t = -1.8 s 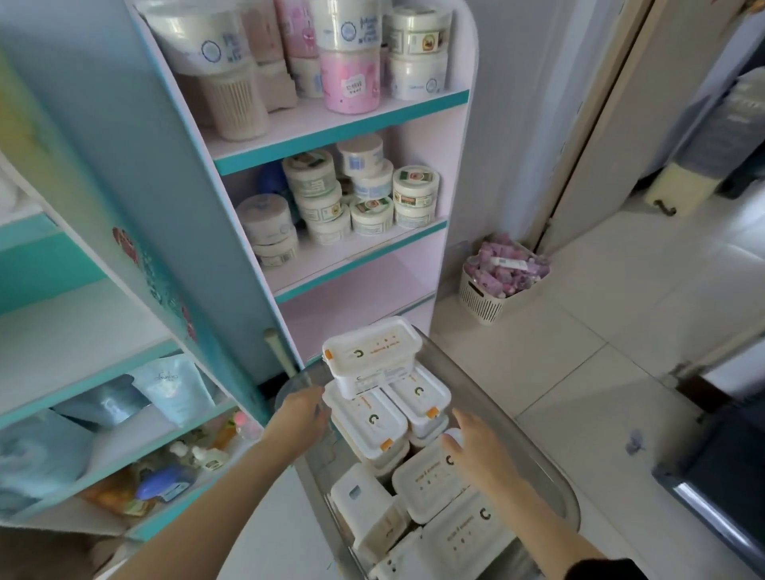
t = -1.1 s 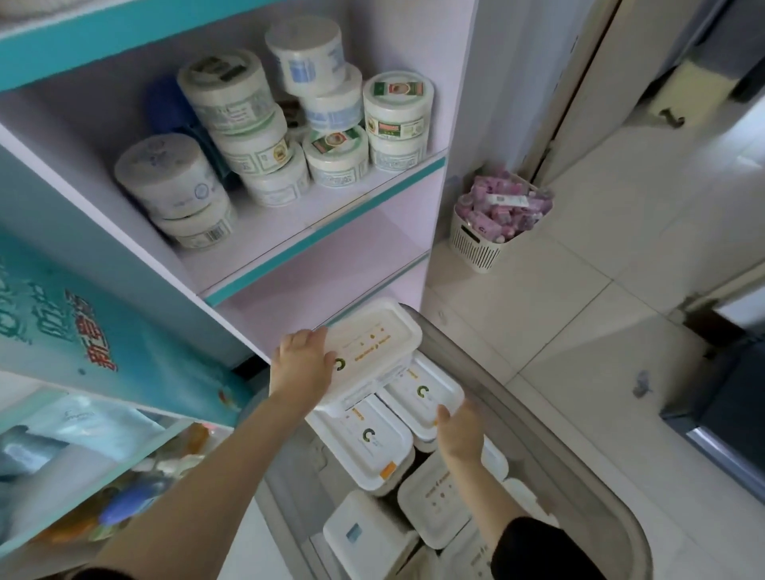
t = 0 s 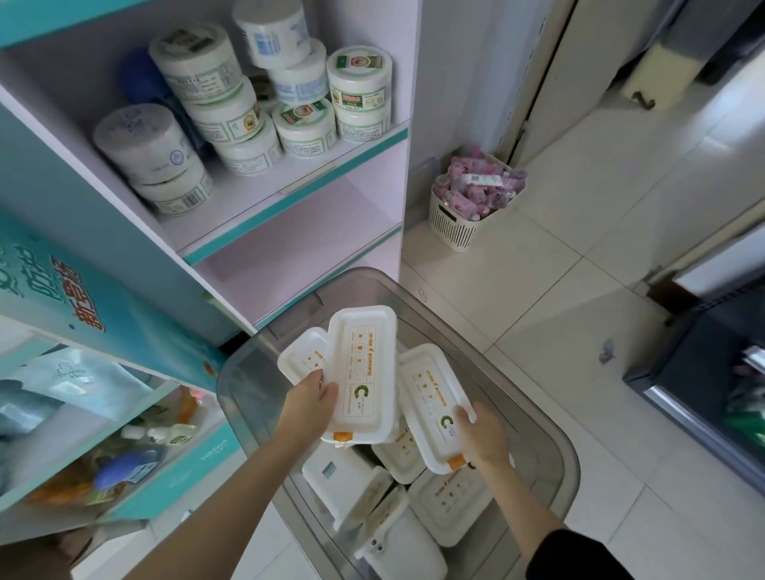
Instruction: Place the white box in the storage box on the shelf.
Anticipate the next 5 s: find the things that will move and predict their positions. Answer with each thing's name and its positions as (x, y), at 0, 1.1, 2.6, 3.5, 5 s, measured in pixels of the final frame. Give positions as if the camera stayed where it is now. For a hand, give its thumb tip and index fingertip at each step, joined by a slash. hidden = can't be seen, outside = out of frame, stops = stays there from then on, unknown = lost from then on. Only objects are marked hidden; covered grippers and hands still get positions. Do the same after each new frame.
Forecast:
white lidded box with orange label: (361, 375) (305, 490) outside outside outside
white lidded box with orange label: (436, 407) (460, 443) outside outside outside
left hand: (333, 377)/(335, 374) (264, 473)/(277, 466) outside outside outside
right hand: (459, 412)/(458, 416) (513, 467)/(502, 487) outside outside outside

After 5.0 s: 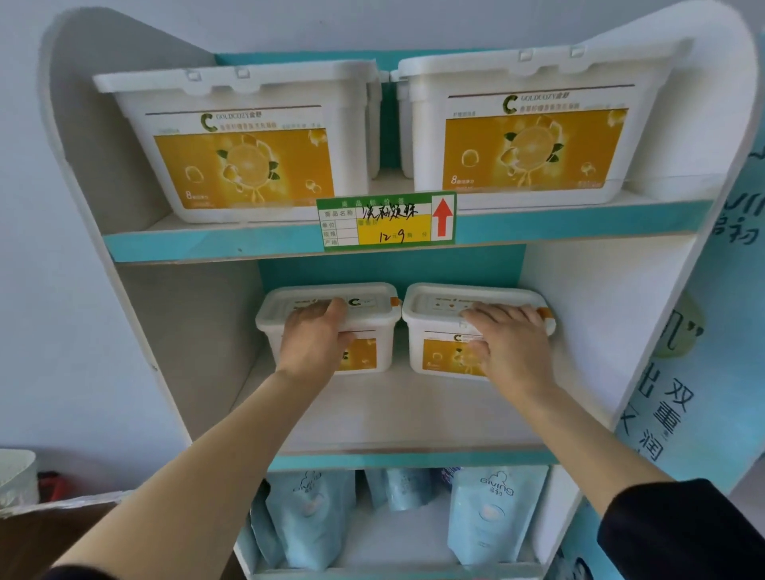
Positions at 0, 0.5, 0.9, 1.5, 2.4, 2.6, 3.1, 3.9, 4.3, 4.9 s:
white lidded box with orange label: (475, 329) (464, 314) (460, 313) (470, 327) stops
left hand: (351, 330)/(341, 311) (351, 318)/(340, 297) (359, 343)/(346, 292) (500, 518)/(470, 440) outside outside outside outside outside outside
right hand: (477, 361)/(470, 326) (463, 318)/(454, 292) (468, 353)/(469, 306) (623, 557)/(631, 476) unknown

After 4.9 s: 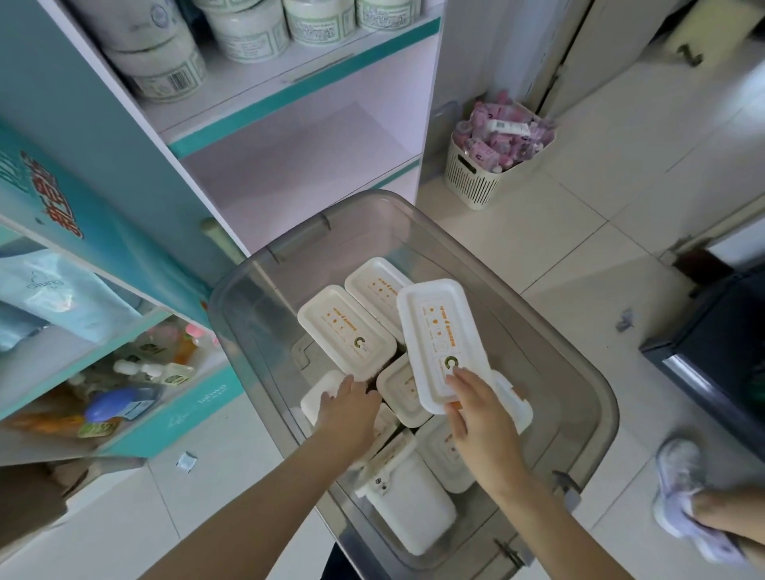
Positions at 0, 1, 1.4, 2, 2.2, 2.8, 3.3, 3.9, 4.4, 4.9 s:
white lidded box with orange label: (445, 342) (442, 348) (443, 349) (434, 343) (402, 331) (24, 360) outside outside outside outside
white lidded box with orange label: (344, 413) (366, 362) (357, 362) (321, 359) (240, 367) outside outside outside outside outside
left hand: (357, 418)/(369, 398) (382, 292)/(390, 287) (338, 348)/(341, 355) (282, 348)/(296, 353) (161, 366)/(180, 390) outside outside outside outside outside
right hand: (448, 408)/(447, 381) (467, 362)/(478, 330) (468, 352)/(466, 348) (474, 354)/(460, 355) (457, 349)/(436, 363) outside outside outside outside outside

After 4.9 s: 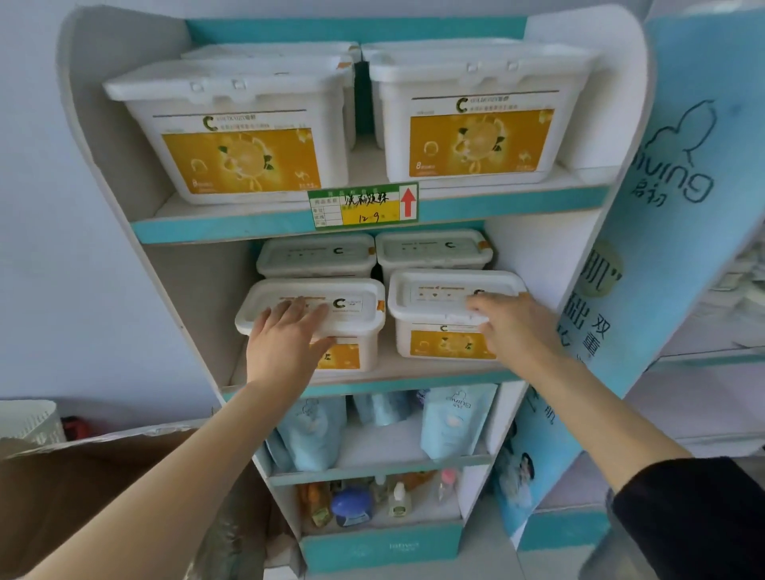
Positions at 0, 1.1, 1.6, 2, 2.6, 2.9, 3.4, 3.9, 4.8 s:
white lidded box with orange label: (683, 579) (683, 579) (683, 579) (683, 579) (683, 579) outside outside outside outside
left hand: (334, 328)/(324, 293) (402, 372)/(382, 314) outside/(628, 496) outside outside outside outside/(635, 569) outside/(634, 570) (725, 561)/(711, 556)
right hand: (488, 317)/(463, 295) (499, 376)/(499, 323) outside outside outside outside outside outside outside

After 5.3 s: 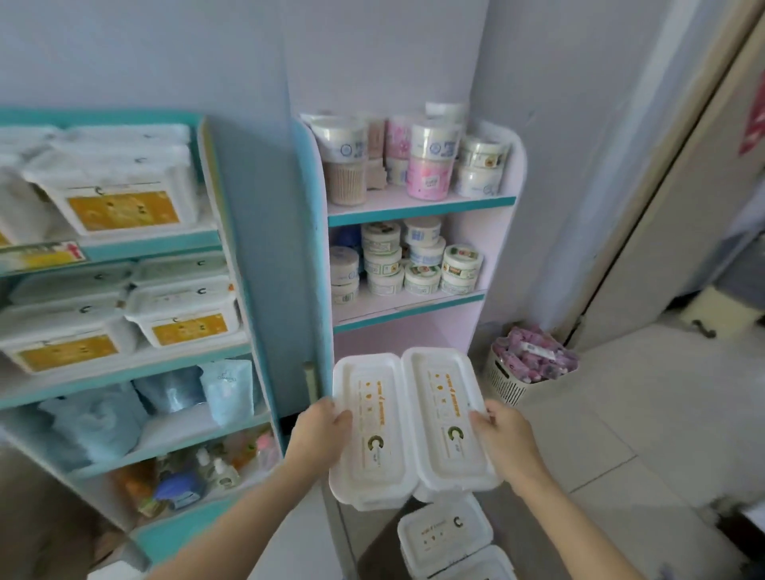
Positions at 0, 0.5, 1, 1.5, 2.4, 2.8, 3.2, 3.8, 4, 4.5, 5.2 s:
white lidded box with orange label: (373, 429) (247, 384) outside outside outside outside outside outside outside outside outside
white lidded box with orange label: (448, 421) (336, 362) (86, 215) (19, 99) (35, 84) (73, 87) (82, 83) (81, 79) stops
left hand: (344, 408)/(346, 419) (178, 363)/(185, 381) outside outside outside outside outside outside outside outside (26, 200)/(7, 157)
right hand: (473, 411)/(464, 417) (358, 345)/(352, 355) (69, 173)/(84, 194) (20, 51)/(19, 57) outside/(11, 65) (72, 61)/(49, 46) (93, 62)/(67, 47) (83, 64)/(72, 44) (80, 68)/(67, 46) (78, 76)/(67, 29) (115, 206)/(124, 166)

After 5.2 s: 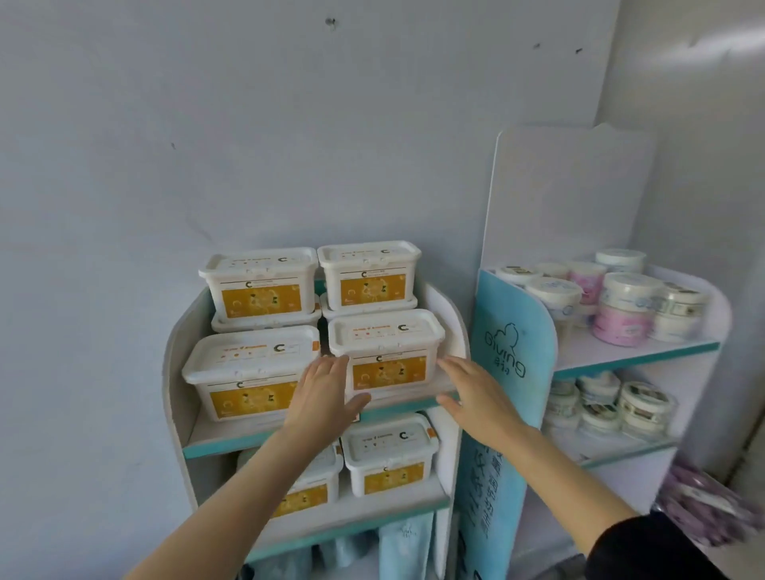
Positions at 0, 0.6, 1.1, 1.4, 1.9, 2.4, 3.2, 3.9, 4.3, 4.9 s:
left hand: (371, 386)/(347, 345) (520, 537)/(484, 489) outside outside outside outside outside outside outside outside
right hand: (435, 390)/(433, 351) (623, 549)/(618, 496) outside outside outside outside outside outside outside outside

